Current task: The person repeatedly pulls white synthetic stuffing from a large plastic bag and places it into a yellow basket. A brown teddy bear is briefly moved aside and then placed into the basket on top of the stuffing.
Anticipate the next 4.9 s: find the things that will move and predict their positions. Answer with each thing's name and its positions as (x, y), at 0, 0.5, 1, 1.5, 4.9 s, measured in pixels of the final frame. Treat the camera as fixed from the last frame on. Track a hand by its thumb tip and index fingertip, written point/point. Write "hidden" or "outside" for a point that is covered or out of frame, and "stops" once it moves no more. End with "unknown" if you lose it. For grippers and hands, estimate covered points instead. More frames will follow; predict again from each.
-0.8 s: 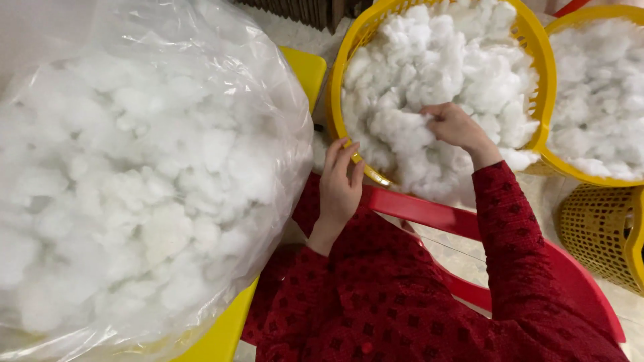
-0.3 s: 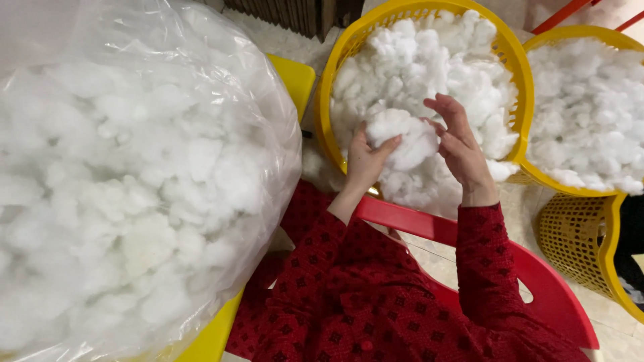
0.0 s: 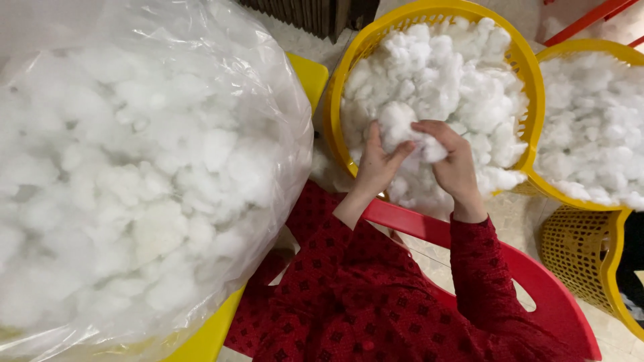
large clear plastic bag of stuffing: (146, 179) (146, 179) (146, 179) (146, 179) (173, 138)
clump of white stuffing: (408, 131) (418, 126) (522, 76) hidden hidden
left hand: (410, 139)/(397, 121) (397, 137)/(397, 129) (379, 148)/(377, 138) (114, 250)/(7, 206) outside
right hand: (420, 152)/(415, 127) (434, 145)/(442, 112) (520, 72)/(529, 67) (133, 167)/(81, 117) (119, 233)/(86, 197)

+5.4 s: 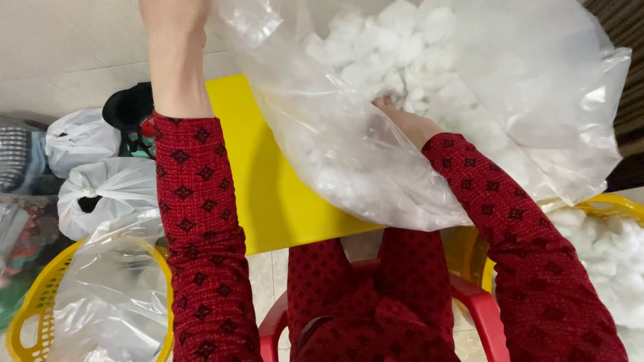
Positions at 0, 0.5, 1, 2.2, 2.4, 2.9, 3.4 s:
large clear plastic bag of stuffing: (423, 111) (410, 102) (415, 108) (364, 120) (370, 115) stops
right hand: (388, 104)/(376, 103) (485, 45)/(496, 2) (498, 73)/(513, 29) unknown

